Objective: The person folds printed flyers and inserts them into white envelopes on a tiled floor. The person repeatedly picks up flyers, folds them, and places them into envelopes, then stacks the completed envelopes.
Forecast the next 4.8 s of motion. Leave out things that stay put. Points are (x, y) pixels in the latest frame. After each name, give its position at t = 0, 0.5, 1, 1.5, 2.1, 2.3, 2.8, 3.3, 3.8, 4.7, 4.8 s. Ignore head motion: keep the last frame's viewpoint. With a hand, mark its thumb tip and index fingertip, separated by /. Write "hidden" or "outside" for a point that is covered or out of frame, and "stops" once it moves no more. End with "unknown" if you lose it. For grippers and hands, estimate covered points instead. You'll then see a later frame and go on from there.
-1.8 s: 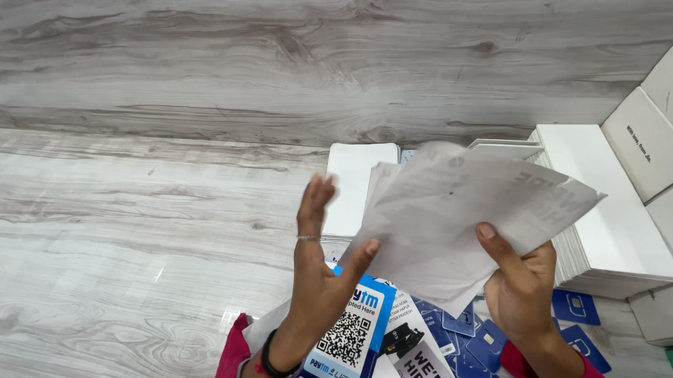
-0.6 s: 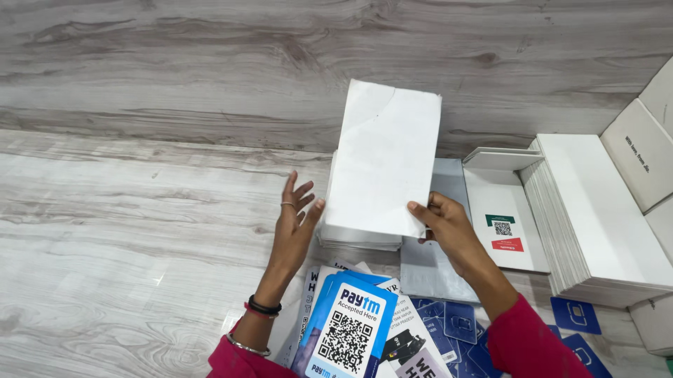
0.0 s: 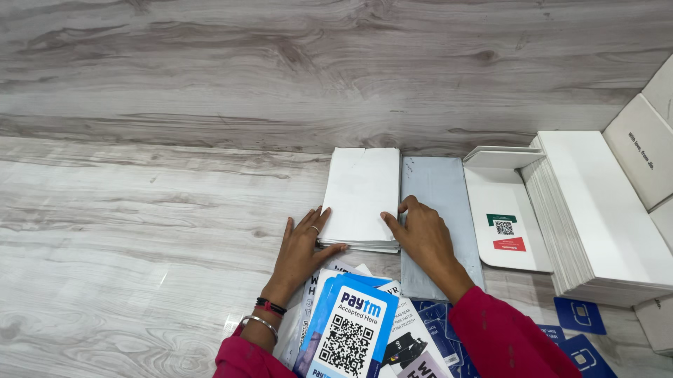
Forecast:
bunch of white hiring flyers: (362, 195) (360, 197) (365, 215) stops
Paytm QR card with yellow strip: (347, 341) (347, 341) (346, 344) (354, 297) (254, 262) (275, 304) outside outside outside stops
blue Paytm QR sticker: hidden hidden hidden outside (341, 352) (338, 363) (359, 373) (369, 375) outside stops
We're Hiring flyer: (406, 338) (406, 338) (406, 338) (406, 338) (406, 338) (406, 338) (378, 332) (364, 329) (375, 295) (243, 242) (243, 243)
left hand: (347, 250)/(326, 211) (349, 248)/(338, 213) (329, 225)/(318, 197) (350, 253)/(351, 225) (255, 256)/(258, 259) (270, 288)/(278, 282) outside outside/(372, 368) (327, 299)/(334, 289) (250, 270)/(255, 260) (249, 270)/(256, 257)
right hand: (385, 218)/(402, 217) (384, 256)/(387, 219) (369, 334)/(370, 284) (389, 243)/(388, 236) (372, 339)/(363, 293) (364, 358)/(354, 313) (399, 352)/(385, 289) (393, 347)/(369, 297) (405, 311)/(407, 272) (352, 312)/(358, 295) (349, 299)/(357, 304)

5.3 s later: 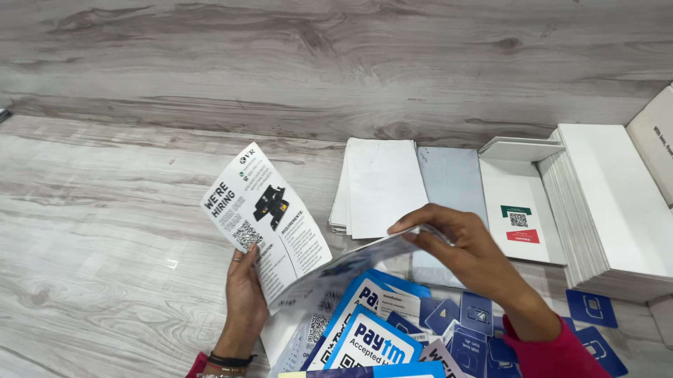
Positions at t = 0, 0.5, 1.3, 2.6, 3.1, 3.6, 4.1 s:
We're Hiring flyer: (270, 226) (301, 233) (373, 295) (406, 231) (392, 201) (408, 178) (449, 216)
bunch of We're Hiring flyers: (352, 265) (431, 322) (451, 334) stops
left hand: (254, 248)/(259, 236) (274, 250)/(273, 239) (368, 282)/(353, 253) (383, 241)/(381, 242) (368, 237)/(371, 220) (368, 209)/(361, 201) (403, 240)/(395, 210)
right hand: (411, 241)/(398, 235) (459, 268)/(454, 258) (454, 245)/(463, 239) (462, 249)/(448, 238) (392, 297)/(420, 256) (458, 231)/(454, 208) (478, 216)/(476, 198)

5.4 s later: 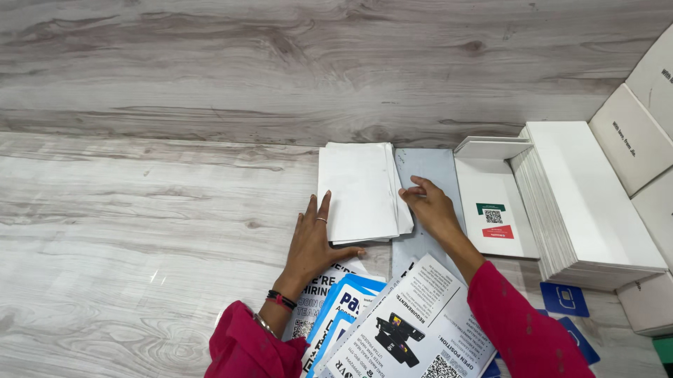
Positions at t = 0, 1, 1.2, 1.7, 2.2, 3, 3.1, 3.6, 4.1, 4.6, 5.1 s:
bunch of We're Hiring flyers: (415, 334) (415, 334) (415, 334) (419, 351) (390, 312) (426, 334) (427, 320) (424, 283) (381, 305) (366, 174) (348, 190)
We're Hiring flyer: hidden hidden hidden (478, 360) (443, 341) (416, 337) (413, 337) (398, 334) stops
left hand: (363, 254)/(325, 192) (361, 243)/(343, 199) (358, 233)/(339, 194) (415, 316)/(399, 260) (370, 262)/(371, 282) (394, 300)/(386, 260) (389, 284)/(390, 273) (386, 282)/(372, 268) (365, 258)/(368, 242) (295, 217)/(289, 196) (342, 242)/(313, 204)
right hand: (401, 192)/(412, 179) (368, 242)/(372, 210) (383, 254)/(386, 224) (429, 292)/(433, 284) (449, 312)/(443, 252) (481, 261)/(469, 256) (491, 240)/(463, 228) (445, 269)/(443, 252) (415, 295)/(423, 293) (416, 210)/(423, 212) (382, 192)/(394, 195)

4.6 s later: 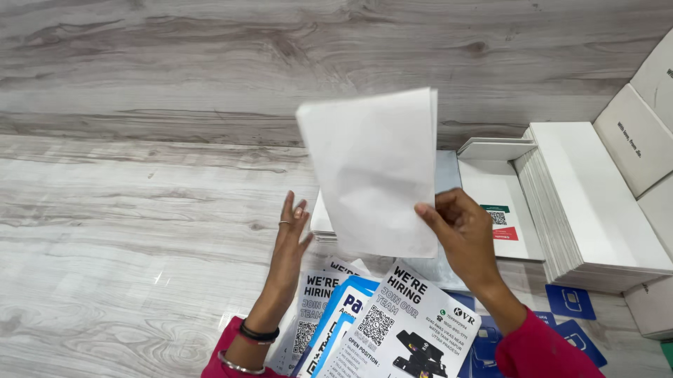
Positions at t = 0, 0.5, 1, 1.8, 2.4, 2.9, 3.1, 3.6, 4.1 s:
bunch of We're Hiring flyers: (373, 173) (355, 190) stops
We're Hiring flyer: (402, 336) (402, 336) (402, 336) (403, 335) (367, 271) (283, 204) (302, 213) (283, 201) (328, 326)
We're Hiring flyer: (310, 315) (310, 315) (310, 315) (310, 315) (310, 315) (307, 324) (309, 327) (316, 311) (405, 312)
left hand: (299, 216)/(294, 195) (346, 242)/(317, 203) (342, 237)/(332, 207) (336, 224)/(320, 196) (350, 236)/(351, 234) (248, 192)/(249, 192) (270, 193)/(269, 186) (259, 190)/(260, 183) (346, 266)/(359, 226)
right hand: (421, 209)/(428, 212) (387, 191)/(398, 195) (370, 230)/(382, 191) (439, 324)/(453, 291) (441, 234)/(441, 222) (333, 295)/(336, 276) (333, 297)/(332, 282) (375, 277)/(367, 271) (442, 227)/(437, 217)

